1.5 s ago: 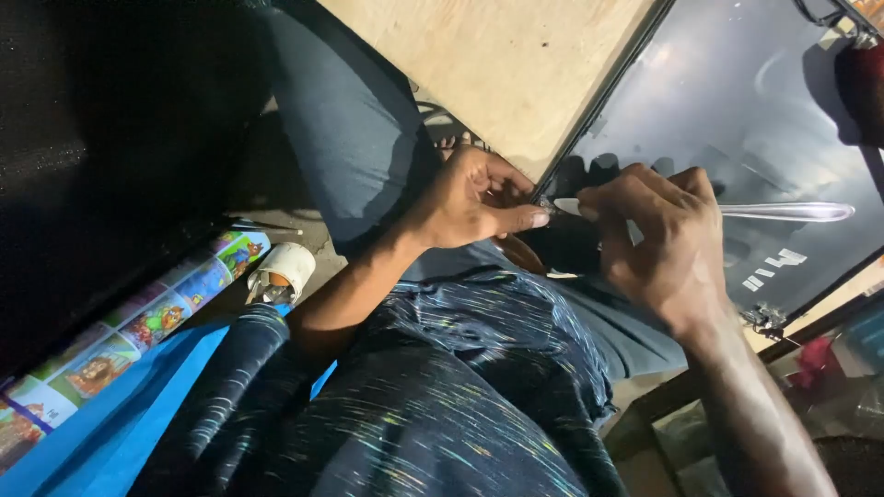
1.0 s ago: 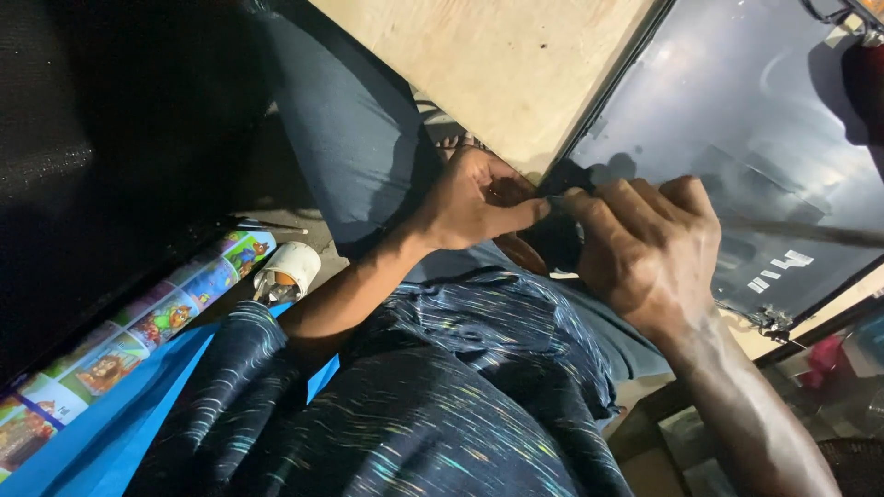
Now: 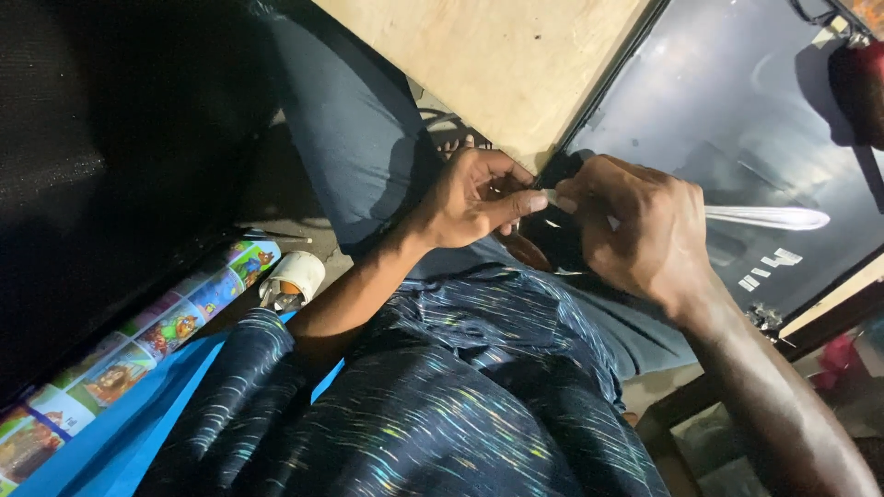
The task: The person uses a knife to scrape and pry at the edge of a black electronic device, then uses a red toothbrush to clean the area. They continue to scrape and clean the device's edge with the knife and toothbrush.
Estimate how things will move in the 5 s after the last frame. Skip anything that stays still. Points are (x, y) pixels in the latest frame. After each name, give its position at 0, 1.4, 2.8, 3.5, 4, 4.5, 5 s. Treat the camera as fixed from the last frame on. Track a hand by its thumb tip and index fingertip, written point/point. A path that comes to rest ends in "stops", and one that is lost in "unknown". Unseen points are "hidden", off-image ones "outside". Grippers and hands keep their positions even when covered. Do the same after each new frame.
silver table knife: (691, 211) (680, 292) (688, 281) (658, 265) (728, 158) (723, 145) (700, 111)
left hand: (541, 204)/(530, 198) (512, 225)/(489, 215) (544, 214)/(537, 215) (539, 201)/(529, 216) (554, 220)/(534, 222) (552, 212)/(547, 216) (554, 201)/(527, 218)
right hand: (600, 197)/(571, 200) (589, 249)/(583, 228) (600, 232)/(568, 226) (590, 204)/(584, 197) (601, 176)/(590, 193) (627, 170)/(578, 178) (615, 161)/(607, 181)

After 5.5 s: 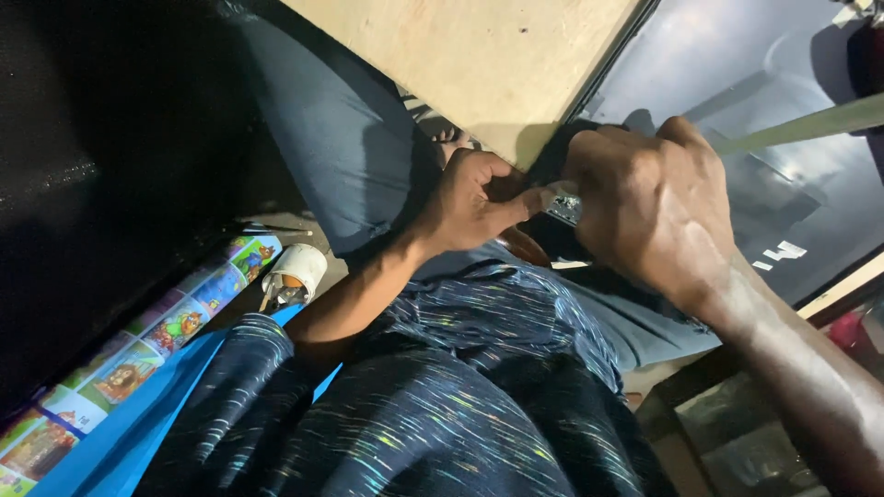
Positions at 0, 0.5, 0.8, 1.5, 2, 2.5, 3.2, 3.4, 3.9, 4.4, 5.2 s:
silver table knife: (725, 146) (736, 149) (726, 150) (719, 147) (718, 208) (697, 238) (727, 244) (723, 248) (659, 314) (651, 322) (686, 315)
left hand: (546, 200)/(519, 216) (541, 213)/(528, 215) (542, 209)/(529, 208) (548, 202)/(530, 215) (553, 201)/(525, 214) (541, 199)/(529, 212) (541, 203)/(516, 219) (541, 200)/(495, 222) (535, 205)/(521, 224) (537, 202)/(494, 211) (540, 203)/(506, 204)
right hand: (608, 173)/(588, 193) (607, 163)/(585, 181) (602, 163)/(603, 200) (619, 175)/(604, 208) (597, 173)/(561, 186) (589, 197)/(580, 199) (580, 194)/(591, 207) (575, 195)/(586, 213) (566, 263)/(571, 256) (572, 236)/(574, 232) (607, 229)/(575, 219)

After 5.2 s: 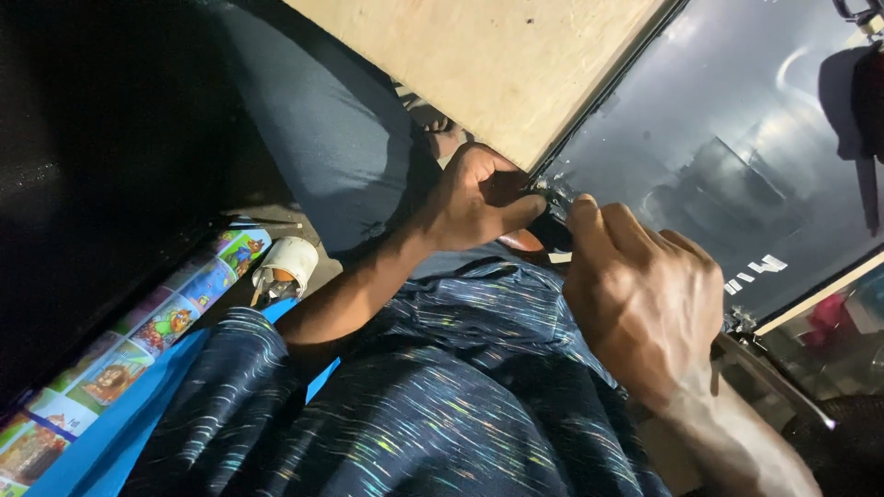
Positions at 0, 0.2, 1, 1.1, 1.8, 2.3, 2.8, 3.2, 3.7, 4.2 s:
silver table knife: (698, 320) (717, 315) (660, 290) (652, 287) (659, 308) (661, 308) (707, 304) (728, 259) (733, 250) (669, 276)
left hand: (544, 203)/(508, 203) (560, 202)/(504, 219) (554, 203)/(507, 216) (557, 202)/(507, 220) (541, 199)/(529, 217) (541, 198)/(520, 214) (553, 200)/(509, 216) (553, 204)/(528, 222) (548, 200)/(530, 213) (551, 201)/(534, 223)
right hand: (615, 231)/(582, 220) (600, 218)/(589, 233) (601, 225)/(570, 222) (581, 225)/(562, 218) (584, 231)/(574, 230) (580, 225)/(567, 221) (609, 223)/(585, 232) (563, 218)/(567, 204) (595, 196)/(549, 192) (573, 207)/(561, 207)

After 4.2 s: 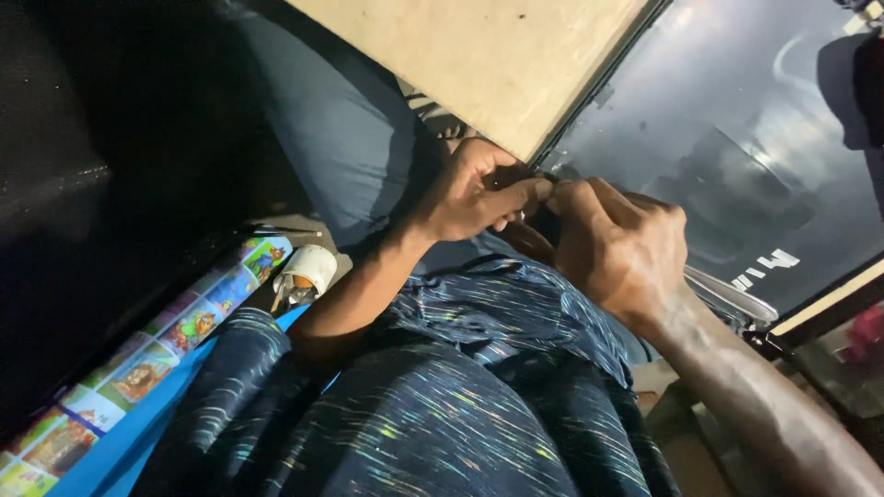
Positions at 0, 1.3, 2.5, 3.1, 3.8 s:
silver table knife: (666, 262) (720, 269) (677, 250) (704, 259) (719, 181)
left hand: (546, 190)/(532, 213) (543, 191)/(517, 215) (544, 193)/(525, 213) (527, 197)/(515, 217) (536, 195)/(544, 180)
right hand: (570, 197)/(557, 196) (598, 202)/(577, 205) (593, 200)/(564, 194) (617, 214)/(602, 215) (614, 182)/(582, 171)

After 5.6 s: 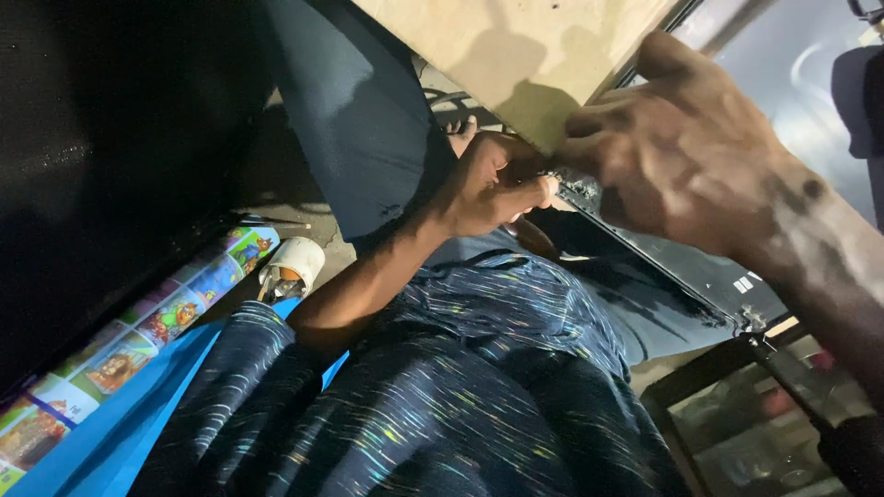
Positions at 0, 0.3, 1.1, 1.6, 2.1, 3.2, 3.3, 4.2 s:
silver table knife: (663, 58) (730, 144) (690, 306) (694, 301) (730, 270) (663, 259) (668, 257) (668, 284)
left hand: (550, 191)/(521, 203) (551, 192)/(536, 206) (549, 185)/(539, 202) (552, 184)/(526, 202) (552, 185)/(539, 201) (567, 183)/(541, 206) (563, 174)/(542, 205) (563, 172)/(537, 205)
right hand: (662, 69)/(619, 95) (613, 177)/(613, 203) (622, 248)/(594, 218) (625, 231)/(590, 198) (587, 207)/(586, 173) (614, 217)/(576, 196) (618, 222)/(569, 207) (610, 215)/(584, 188)

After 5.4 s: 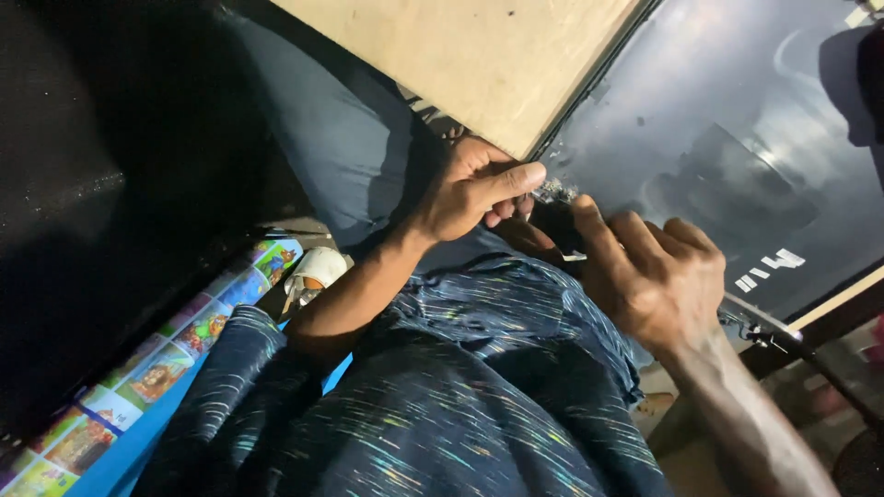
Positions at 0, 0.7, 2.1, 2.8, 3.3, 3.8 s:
silver table knife: (685, 273) (693, 268) (731, 124) (662, 296) (627, 305) (618, 308)
left hand: (540, 172)/(525, 204) (538, 176)/(528, 208) (545, 191)/(516, 211) (513, 207)/(518, 200) (524, 178)/(534, 165) (542, 196)/(541, 204)
right hand: (604, 225)/(579, 201) (585, 203)/(567, 178) (593, 177)/(588, 194) (561, 295)/(539, 278) (580, 305)/(585, 290) (576, 290)/(572, 285)

